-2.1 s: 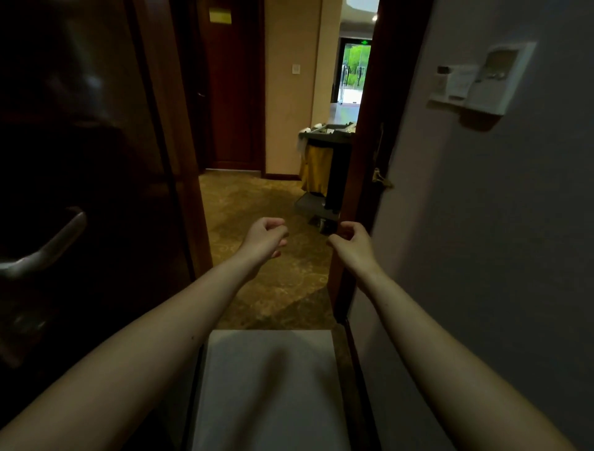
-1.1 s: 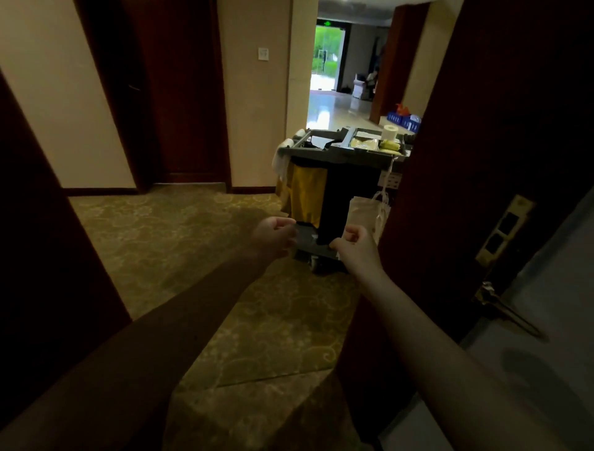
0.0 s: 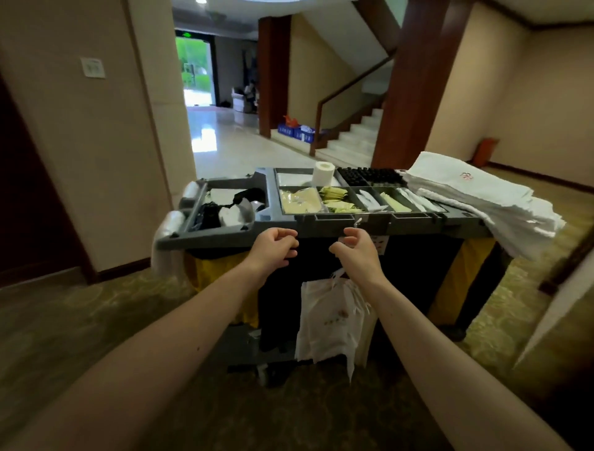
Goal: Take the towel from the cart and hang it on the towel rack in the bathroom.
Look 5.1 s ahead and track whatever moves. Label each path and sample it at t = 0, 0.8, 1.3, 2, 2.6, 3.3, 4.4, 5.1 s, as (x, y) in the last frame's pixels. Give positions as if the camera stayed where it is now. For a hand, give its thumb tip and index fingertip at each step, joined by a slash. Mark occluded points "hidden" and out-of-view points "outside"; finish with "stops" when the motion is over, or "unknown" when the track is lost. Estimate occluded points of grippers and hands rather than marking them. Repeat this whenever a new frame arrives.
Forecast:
left hand: (293, 237)/(297, 232) (336, 183)/(338, 181) (359, 171)/(361, 169) (376, 170)/(378, 169) (418, 171)/(418, 169) (418, 158)/(420, 164) (451, 156)/(444, 152) (468, 143)/(448, 145)
right hand: (330, 243)/(343, 228) (359, 188)/(368, 181) (379, 176)/(383, 171) (387, 176)/(390, 172) (438, 179)/(439, 171) (442, 171)/(438, 173) (461, 156)/(453, 160) (478, 153)/(465, 157)

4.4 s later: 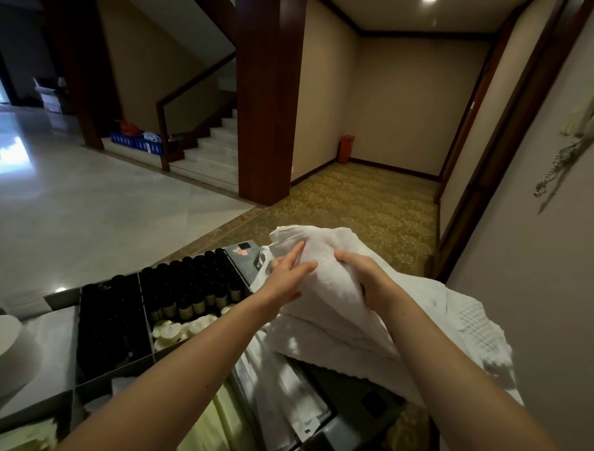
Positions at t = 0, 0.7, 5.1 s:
white towel with red flower logo: (339, 279) (357, 299) hidden
left hand: (318, 259)/(304, 239) (351, 275)/(307, 246) unknown
right hand: (337, 253)/(324, 258) (378, 285)/(350, 298) unknown

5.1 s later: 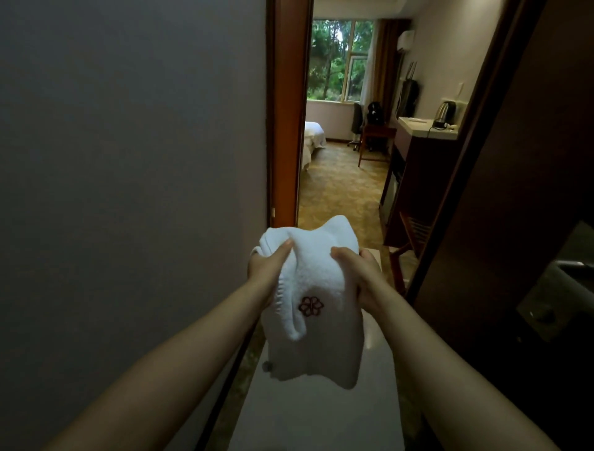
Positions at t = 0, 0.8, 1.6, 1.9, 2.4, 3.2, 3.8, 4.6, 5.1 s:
white towel with red flower logo: (314, 302) (318, 182) (307, 147) (289, 143) (257, 133) (198, 134) (130, 130) (56, 129) (8, 138)
left hand: (289, 238)/(273, 249) (310, 153)/(302, 160) (292, 129)/(287, 131) (276, 127)/(268, 125) (243, 120)/(238, 119) (182, 119)/(176, 121) (111, 117)/(107, 117) (32, 118)/(33, 121) outside
right hand: (333, 250)/(340, 251) (329, 159)/(332, 160) (311, 130)/(312, 130) (290, 127)/(290, 129) (255, 119)/(256, 118) (188, 120)/(185, 120) (122, 118)/(121, 118) (48, 117)/(46, 116) (3, 128)/(1, 128)

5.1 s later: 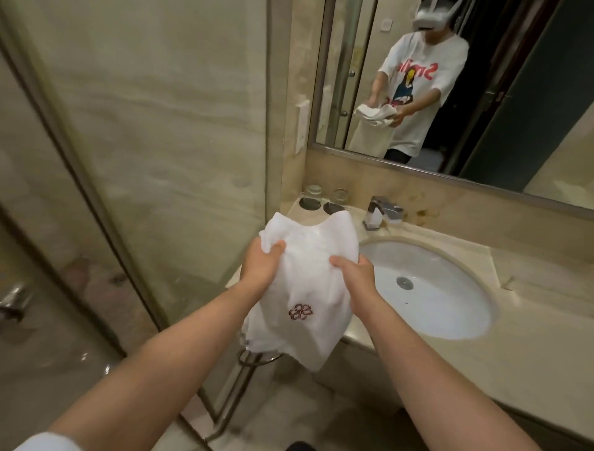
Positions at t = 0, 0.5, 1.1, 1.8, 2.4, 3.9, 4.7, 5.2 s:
white towel with red flower logo: (302, 290) (297, 257) (294, 257) (299, 294) outside outside outside outside
left hand: (282, 242)/(282, 242) (282, 215)/(276, 215) (276, 212)/(279, 213) (289, 224)/(268, 227) (208, 396)/(165, 344) outside outside outside
right hand: (332, 259)/(334, 253) (322, 218)/(322, 212) (315, 209)/(315, 208) (334, 248)/(336, 244) (313, 407)/(317, 402) outside outside outside

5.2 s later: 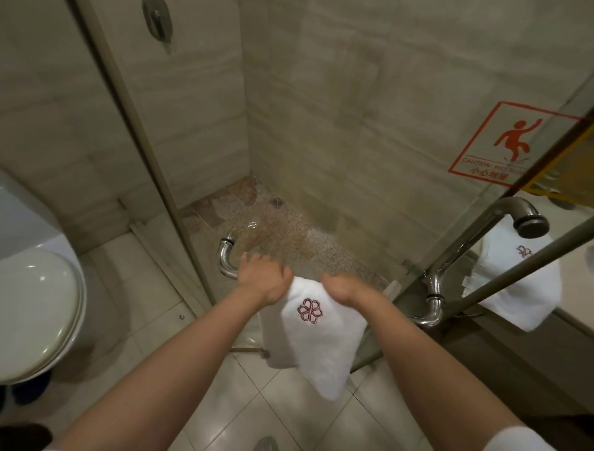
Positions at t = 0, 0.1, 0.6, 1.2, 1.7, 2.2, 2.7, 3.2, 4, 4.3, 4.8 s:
white towel with red flower logo: (314, 325) (314, 324) (312, 315) (295, 313) (271, 307) (275, 304) (253, 296) stops
white towel with red flower logo: (520, 274) (520, 274) (520, 274) (520, 274) (520, 274) (520, 274) (520, 274) (520, 274) (520, 274) (520, 274) (501, 260)
left hand: (285, 264)/(276, 269) (284, 262)/(274, 268) (291, 309)/(283, 276) (267, 292)/(266, 264) (241, 284)/(243, 255) (230, 288)/(251, 248) (373, 296)/(395, 284) (581, 363)/outside outside (572, 236)/(569, 225) (526, 223)/(501, 208)
right hand: (322, 271)/(329, 278) (323, 272)/(329, 283) (325, 283)/(333, 288) (295, 304)/(298, 287) (267, 296)/(271, 281) (294, 308)/(291, 265) (411, 311)/(401, 292) outside outside outside (557, 232)/(556, 231)

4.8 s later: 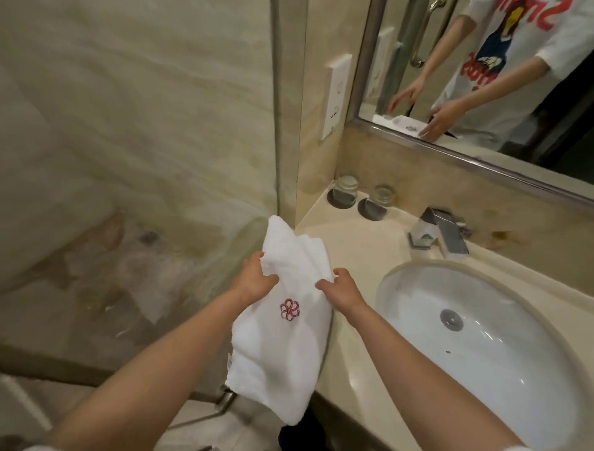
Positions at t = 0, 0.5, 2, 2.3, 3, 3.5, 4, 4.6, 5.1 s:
white towel with red flower logo: (284, 318) (285, 321) (306, 418) outside outside outside outside outside outside
left hand: (278, 279)/(263, 257) (288, 271)/(267, 267) (280, 345)/(290, 347) outside outside unknown
right hand: (316, 284)/(334, 271) (307, 281)/(324, 273) (354, 402)/(362, 378) outside outside outside outside outside outside

